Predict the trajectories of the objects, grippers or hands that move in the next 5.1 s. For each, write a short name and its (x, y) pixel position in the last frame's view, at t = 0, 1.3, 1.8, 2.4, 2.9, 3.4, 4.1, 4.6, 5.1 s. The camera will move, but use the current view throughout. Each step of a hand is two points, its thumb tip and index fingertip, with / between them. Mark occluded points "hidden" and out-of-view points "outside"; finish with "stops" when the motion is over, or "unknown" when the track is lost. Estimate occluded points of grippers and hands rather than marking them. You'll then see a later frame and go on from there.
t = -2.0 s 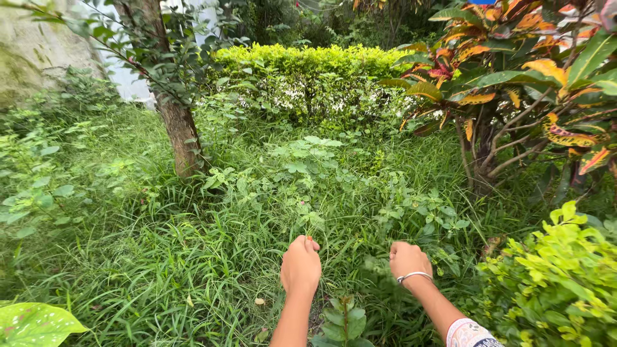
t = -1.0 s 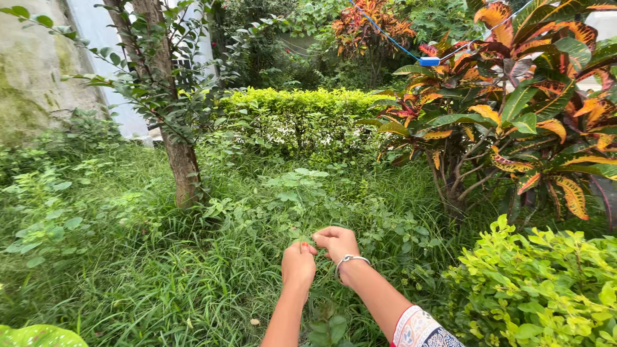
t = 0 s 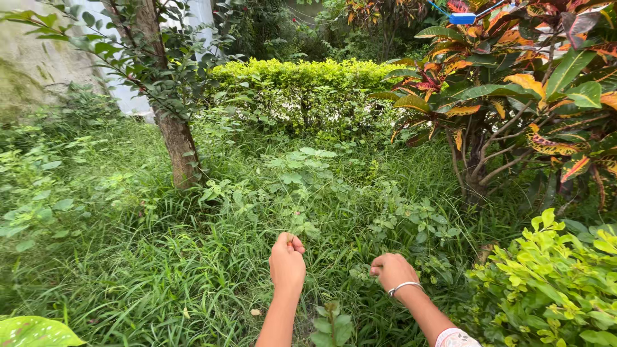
bunch of thin green grass stalks: (290, 231) (203, 237) (220, 241) (278, 245) (278, 250) (284, 234) (249, 230) (237, 254) (245, 254)
left hand: (288, 246)/(299, 247) (205, 242)/(222, 240) (222, 249)/(234, 254) (292, 255)/(294, 255) (282, 260)/(287, 274) (302, 238)/(286, 250) (255, 236)/(268, 246) (243, 259)/(254, 269) (251, 259)/(260, 271)
right hand: (373, 270)/(373, 270) (254, 264)/(257, 267) (238, 271)/(236, 275) (375, 301)/(365, 284) (359, 291)/(363, 303) (353, 253)/(353, 261) (303, 251)/(303, 256) (317, 283)/(315, 271) (323, 265)/(323, 274)

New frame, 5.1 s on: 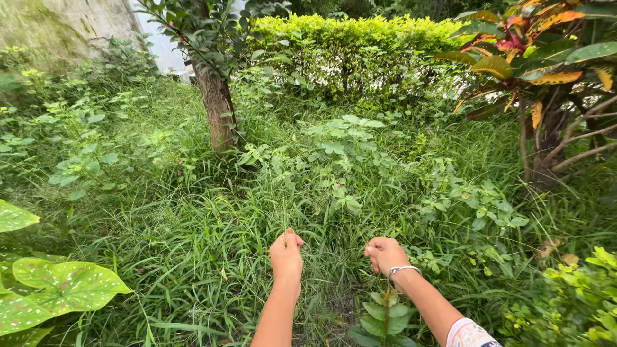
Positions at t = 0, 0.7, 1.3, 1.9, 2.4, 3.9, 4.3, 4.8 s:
bunch of thin green grass stalks: (285, 227) (359, 200) (416, 193) (401, 227) (389, 224) (283, 205) (233, 233) (269, 289)
left hand: (291, 233)/(300, 245) (367, 198)/(372, 209) (423, 194)/(437, 213) (406, 228)/(413, 238) (393, 226)/(400, 235) (294, 209)/(303, 225) (224, 245)/(220, 248) (268, 310)/(241, 315)
right hand: (367, 247)/(366, 256) (368, 216)/(368, 221) (506, 252)/(535, 242) (466, 253)/(465, 251) (466, 245)/(459, 254) (303, 226)/(307, 195) (226, 314)/(231, 331) (291, 286)/(295, 298)

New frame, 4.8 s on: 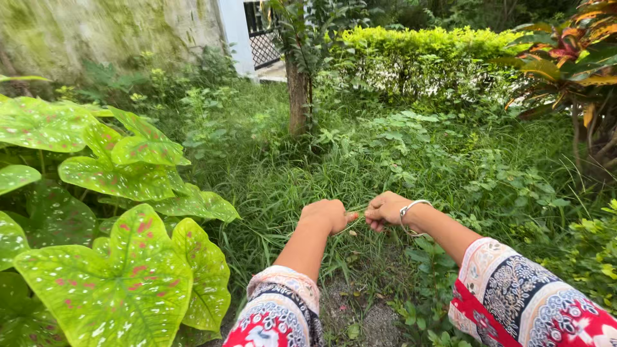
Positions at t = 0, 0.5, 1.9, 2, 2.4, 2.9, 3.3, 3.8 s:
bunch of thin green grass stalks: (355, 211) (324, 258) hidden hidden hidden hidden (346, 205) (276, 189)
left hand: (357, 217)/(335, 223) (318, 262)/(304, 257) (315, 235)/(313, 226) (314, 233)/(312, 224) (326, 210)/(326, 196) (341, 224)/(344, 207) (338, 217)/(337, 215) (245, 193)/(245, 196)
right hand: (367, 214)/(370, 222) (387, 228)/(388, 233) (346, 237)/(346, 241) (348, 229)/(349, 235) (360, 210)/(360, 214) (369, 224)/(372, 228) (349, 207)/(351, 209) (322, 187)/(325, 194)

